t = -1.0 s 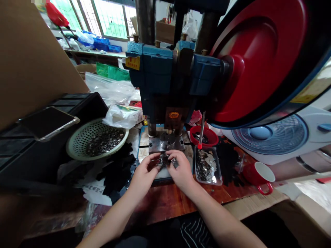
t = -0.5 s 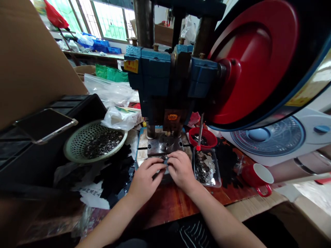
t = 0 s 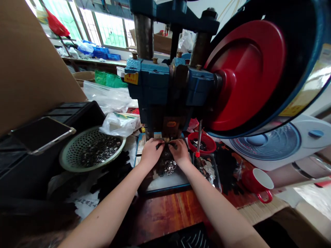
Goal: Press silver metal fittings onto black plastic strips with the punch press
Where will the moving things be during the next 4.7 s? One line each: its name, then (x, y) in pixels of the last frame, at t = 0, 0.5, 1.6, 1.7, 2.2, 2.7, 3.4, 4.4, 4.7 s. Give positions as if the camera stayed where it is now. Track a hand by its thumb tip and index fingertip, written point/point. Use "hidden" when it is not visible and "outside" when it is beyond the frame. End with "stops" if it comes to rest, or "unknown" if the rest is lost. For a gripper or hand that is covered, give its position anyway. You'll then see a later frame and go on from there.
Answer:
black plastic strip: (165, 143) (165, 142) (149, 176) (150, 173) (153, 170) (159, 156) (161, 144) (145, 152) (128, 176)
left hand: (163, 144)/(165, 143) (161, 144)/(164, 140) (148, 182)/(151, 176) (149, 179)/(151, 171) (154, 172)/(154, 168) (156, 155)/(157, 152) (162, 144)/(163, 143) (147, 153)/(147, 149) (127, 180)/(128, 175)
right hand: (170, 145)/(169, 143) (169, 144)/(169, 140) (178, 187)/(176, 186) (177, 187)/(175, 186) (176, 161)/(174, 162) (166, 149)/(165, 147) (170, 149)/(167, 146) (205, 151)/(194, 151) (199, 151)/(189, 151)

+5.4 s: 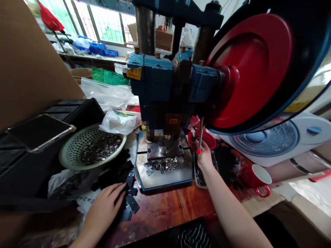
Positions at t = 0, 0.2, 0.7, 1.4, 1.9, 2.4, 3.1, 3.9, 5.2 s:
black plastic strip: hidden hidden (126, 175) (151, 173) (155, 167) (159, 165) (159, 170) (166, 140) (149, 170)
left hand: (124, 194)/(126, 186) (121, 194)/(125, 185) (126, 180)/(125, 172) (144, 172)/(145, 165) (148, 171)/(147, 161) (152, 168)/(153, 161) (154, 174)/(153, 160) (163, 142)/(164, 140) (149, 174)/(148, 174)

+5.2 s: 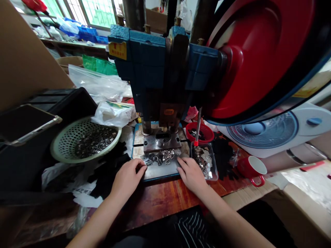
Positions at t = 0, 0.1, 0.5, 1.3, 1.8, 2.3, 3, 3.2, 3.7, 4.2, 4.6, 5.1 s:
black plastic strip: (145, 163) (146, 162) (156, 163) (159, 164) (159, 164) (158, 164) (152, 151) (154, 148) (159, 133) (159, 134) (148, 136) (146, 154)
left hand: (144, 166)/(144, 166) (145, 167)/(145, 165) (156, 164)/(158, 163) (158, 164)/(160, 163) (159, 164)/(161, 164) (158, 164)/(160, 163) (151, 152)/(152, 149) (151, 147)/(151, 145) (156, 134)/(158, 133) (157, 134)/(159, 133) (152, 135)/(152, 132) (148, 155)/(148, 151)
right hand: (179, 168)/(176, 160) (179, 169)/(176, 161) (178, 169)/(176, 161) (178, 168)/(176, 161) (178, 168)/(176, 160) (178, 175)/(175, 170) (164, 134)/(164, 135) (163, 138)/(161, 137) (168, 137)/(164, 133) (165, 141)/(162, 136) (183, 139)/(178, 138) (196, 144)/(190, 147)

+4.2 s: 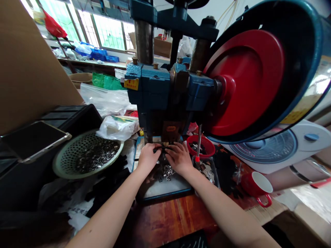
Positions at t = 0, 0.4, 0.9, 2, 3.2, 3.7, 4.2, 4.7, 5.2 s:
black plastic strip: (161, 148) (151, 150) (148, 169) hidden hidden hidden hidden hidden hidden
left hand: (160, 148)/(162, 146) (155, 149)/(155, 146) (150, 170)/(150, 166) (158, 174)/(158, 162) (159, 174)/(158, 160) (158, 174)/(158, 164) (131, 200)/(130, 191) (122, 211)/(119, 198) (119, 205)/(117, 193)
right hand: (167, 155)/(165, 150) (186, 154)/(180, 152) (199, 159)/(192, 162) (190, 158)/(189, 152) (169, 180)/(170, 168) (171, 180)/(170, 168) (173, 180)/(172, 172) (175, 185)/(172, 178) (177, 177)/(175, 176)

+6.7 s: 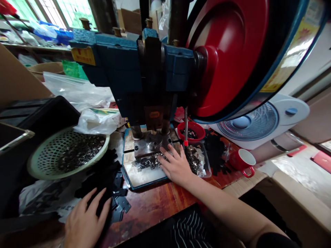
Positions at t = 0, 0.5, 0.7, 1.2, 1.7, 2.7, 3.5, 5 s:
black plastic strip: hidden hidden hidden hidden hidden (104, 190) (137, 185) (141, 171)
left hand: (108, 201)/(104, 191) (107, 203)/(104, 190) (108, 202)/(106, 189) (109, 198)/(107, 193) (109, 199)/(106, 193) (99, 188)/(101, 186) (136, 180)/(140, 171) (130, 164)/(142, 158)
right hand: (162, 166)/(157, 158) (163, 176)/(160, 161) (165, 179)/(162, 163) (154, 187)/(152, 168) (163, 178)/(155, 163) (178, 163)/(161, 155) (171, 177)/(168, 177) (157, 149)/(153, 148)

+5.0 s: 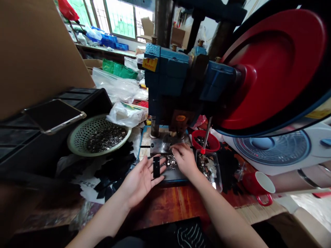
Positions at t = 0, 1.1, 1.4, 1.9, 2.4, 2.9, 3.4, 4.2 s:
black plastic strip: (156, 167) (167, 159) (170, 138) (170, 136) (161, 135) (149, 158) (151, 157) (152, 147)
left hand: (149, 158)/(158, 155) (165, 162)/(167, 157) (167, 138)/(169, 138) (166, 138)/(169, 136) (158, 137)/(159, 134) (151, 159)/(150, 158) (152, 158)/(150, 156) (150, 150)/(152, 146)
right hand: (174, 150)/(170, 148) (171, 159)/(167, 156) (174, 139)/(173, 138) (173, 139)/(171, 136) (180, 149)/(177, 149) (181, 180)/(178, 179) (178, 143)/(176, 145) (169, 144)/(167, 140)

